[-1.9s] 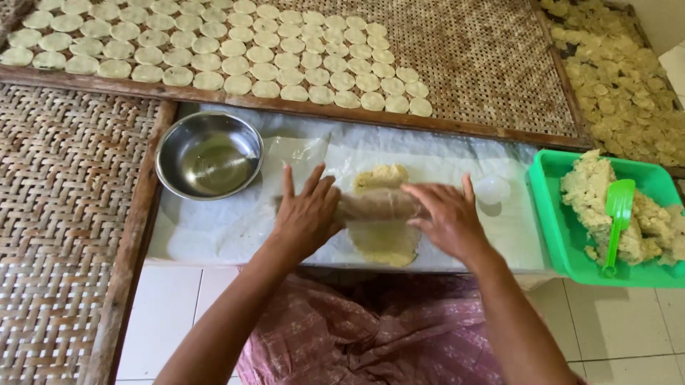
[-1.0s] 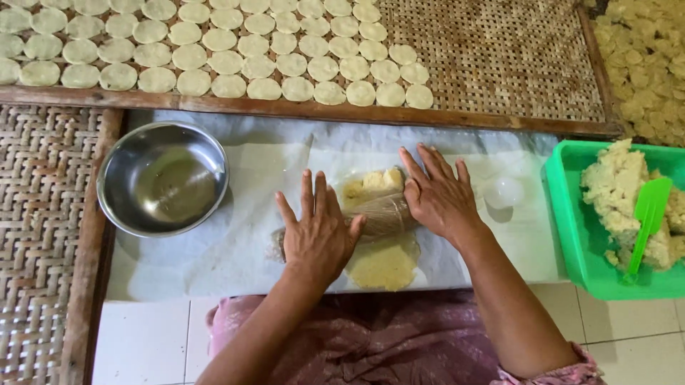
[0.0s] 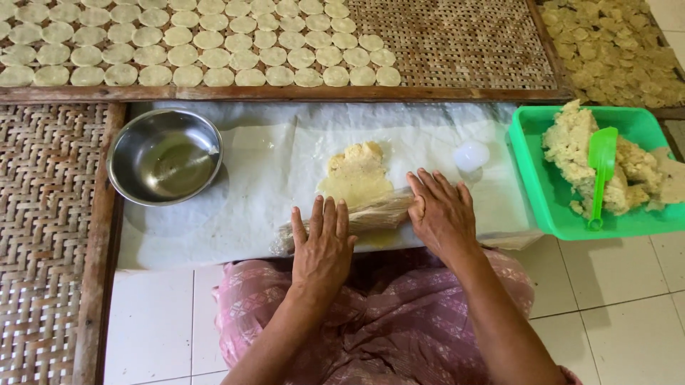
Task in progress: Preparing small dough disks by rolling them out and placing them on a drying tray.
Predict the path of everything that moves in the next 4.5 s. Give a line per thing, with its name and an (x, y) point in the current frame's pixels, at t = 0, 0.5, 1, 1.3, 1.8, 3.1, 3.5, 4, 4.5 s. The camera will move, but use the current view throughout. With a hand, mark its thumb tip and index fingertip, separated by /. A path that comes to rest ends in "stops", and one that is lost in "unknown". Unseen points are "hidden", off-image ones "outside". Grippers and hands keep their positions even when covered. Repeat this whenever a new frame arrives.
plastic-wrapped wooden rolling pin: (369, 217) (371, 235) (359, 199) (346, 182) (327, 176) (336, 213) (337, 226) (340, 199) (337, 211)
flattened piece of yellow dough: (361, 192) (361, 192) (361, 192) (358, 202) (349, 200) (347, 186) stops
left hand: (355, 237)/(340, 202) (349, 272)/(342, 217) (325, 223)/(322, 191) (311, 215)/(301, 180) (293, 213)/(279, 178) (313, 196)/(297, 166) (313, 220)/(293, 187) (310, 176)/(302, 137) (307, 196)/(298, 162)
right hand: (419, 198)/(413, 174) (420, 231)/(427, 198) (414, 233)/(423, 212) (365, 264)/(365, 243) (364, 219)/(364, 213) (383, 190)/(372, 163) (385, 206)/(378, 175) (374, 168)/(368, 137) (376, 188)/(365, 154)

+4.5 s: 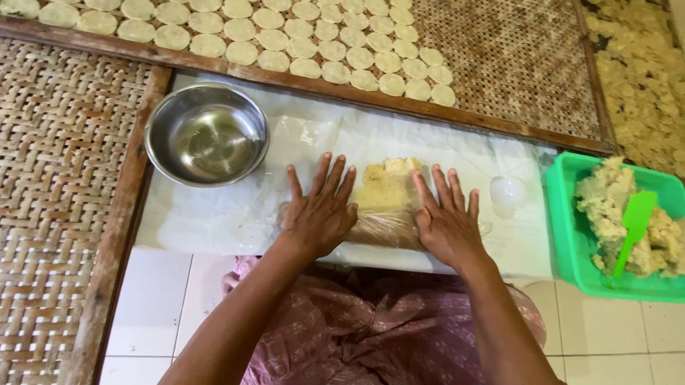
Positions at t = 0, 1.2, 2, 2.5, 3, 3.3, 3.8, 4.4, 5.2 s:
plastic-wrapped wooden rolling pin: (379, 227) (395, 223) (392, 194) (399, 201) (402, 215) (405, 220) (407, 227) (415, 240) (373, 242)
left hand: (353, 206)/(349, 168) (370, 245)/(364, 209) (385, 163)/(390, 121) (381, 178)/(385, 134) (393, 199)/(379, 166) (397, 206)/(382, 170) (404, 219)/(387, 183) (408, 249)/(397, 200) (351, 257)/(348, 207)
right hand: (423, 210)/(418, 173) (438, 253)/(440, 210) (440, 170)/(434, 155) (445, 170)/(437, 147) (454, 193)/(449, 169) (459, 198)/(455, 173) (469, 216)/(464, 187) (465, 244)/(478, 209) (406, 263)/(419, 229)

